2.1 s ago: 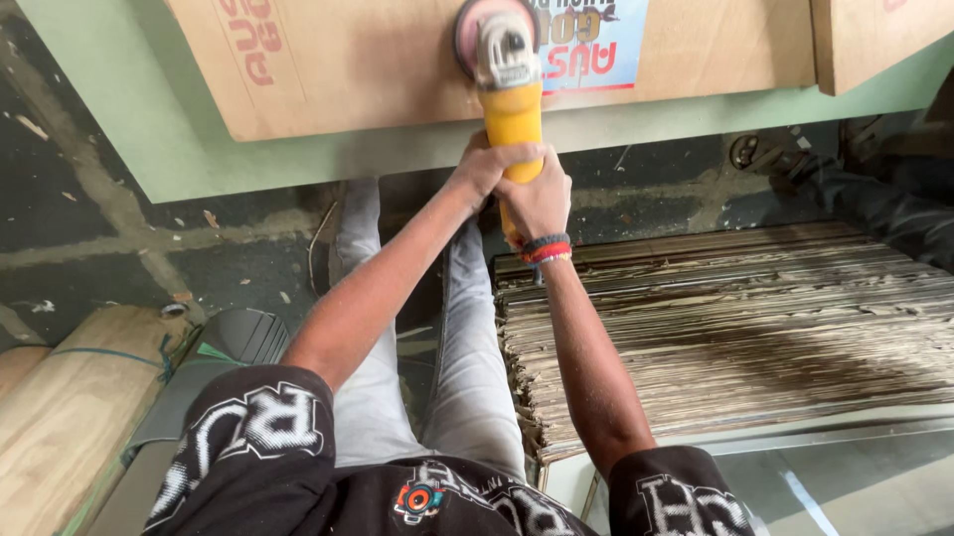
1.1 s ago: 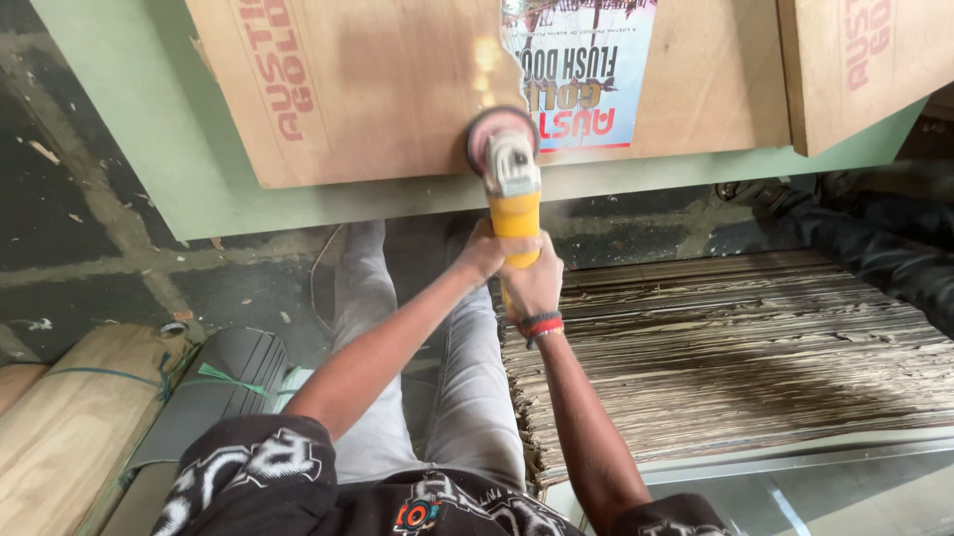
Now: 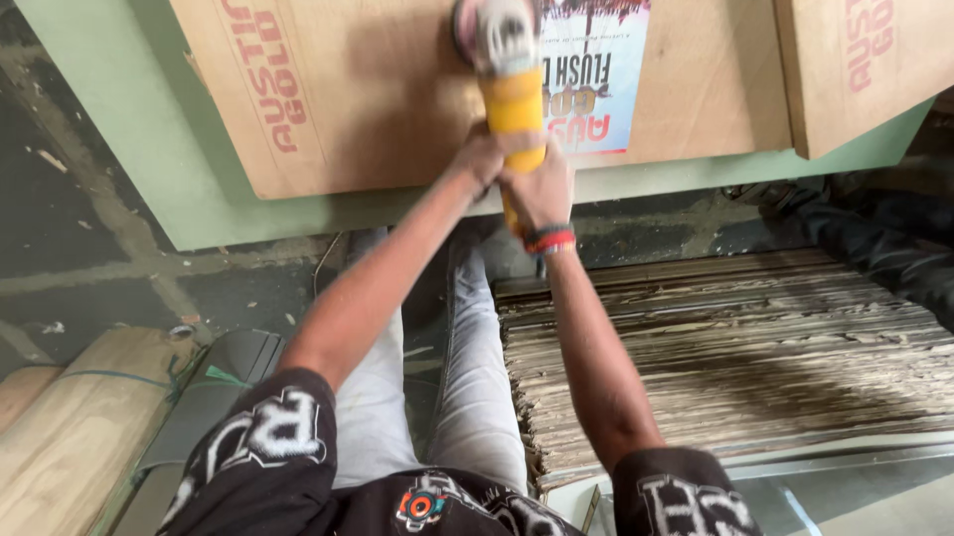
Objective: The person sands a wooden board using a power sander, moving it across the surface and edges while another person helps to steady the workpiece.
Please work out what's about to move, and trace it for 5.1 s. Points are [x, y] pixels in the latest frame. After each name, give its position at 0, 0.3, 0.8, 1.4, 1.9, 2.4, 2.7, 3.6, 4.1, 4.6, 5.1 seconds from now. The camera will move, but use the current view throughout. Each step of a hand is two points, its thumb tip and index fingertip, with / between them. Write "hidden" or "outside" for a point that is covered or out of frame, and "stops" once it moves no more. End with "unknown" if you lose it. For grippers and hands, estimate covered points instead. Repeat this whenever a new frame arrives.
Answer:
yellow power sander: [511, 89] [510, 122] [518, 103] [519, 91] [513, 86] [511, 103] [502, 126] [505, 138] [487, 151] [469, 181] [518, 189]
left hand: [537, 151]/[537, 143] [534, 153]/[536, 139] [538, 141]/[537, 131] [539, 164]/[539, 158] [531, 158]/[532, 150] [530, 173]/[532, 164] [522, 174]/[522, 166] [526, 194]/[528, 181] [511, 219]/[513, 203] [498, 219]/[499, 203] [541, 208]/[541, 192]
right hand: [495, 173]/[523, 156] [492, 175]/[520, 156] [498, 176]/[526, 157] [500, 170]/[530, 157] [491, 169]/[520, 155] [493, 176]/[520, 160] [482, 192]/[509, 174] [491, 209]/[514, 190] [472, 232]/[502, 215] [460, 236]/[488, 212] [500, 222]/[526, 211]

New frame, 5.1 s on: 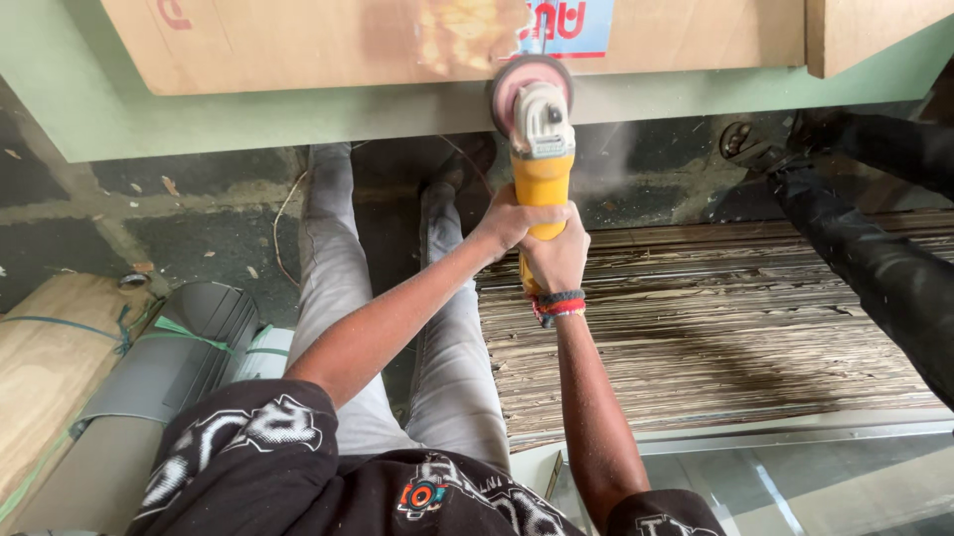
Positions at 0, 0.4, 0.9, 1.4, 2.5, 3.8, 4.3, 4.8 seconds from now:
yellow power sander: [543, 167] [522, 175] [497, 147] [516, 138] [575, 138] [592, 136] [587, 151] [559, 147]
left hand: [566, 188]/[565, 171] [550, 191]/[548, 168] [526, 189]/[526, 174] [554, 178]/[554, 162] [561, 195]/[562, 180] [579, 195]/[580, 179] stops
right hand: [522, 200]/[548, 190] [509, 208]/[539, 183] [486, 209]/[519, 181] [512, 197]/[544, 173] [523, 193]/[550, 184] [540, 188]/[566, 176] [541, 194]/[567, 184] [534, 201]/[562, 183]

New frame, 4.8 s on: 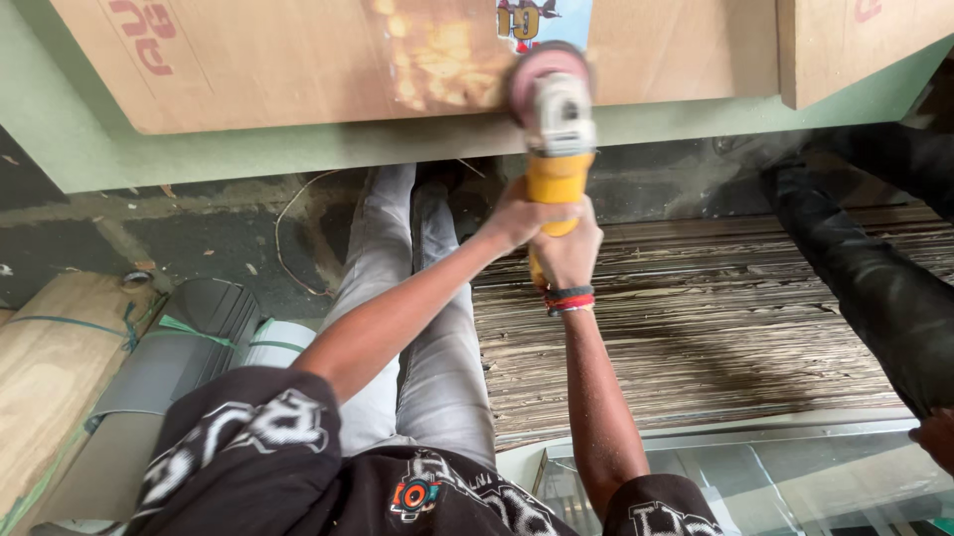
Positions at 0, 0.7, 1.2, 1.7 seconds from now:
yellow power sander: [559, 164] [544, 142] [536, 116] [530, 138]
left hand: [580, 216]/[580, 197] [562, 194]/[562, 177] [556, 178]/[556, 163] [550, 182]/[549, 165]
right hand: [535, 217]/[562, 199] [526, 202]/[547, 189] [526, 192]/[545, 181] [505, 198]/[535, 180]

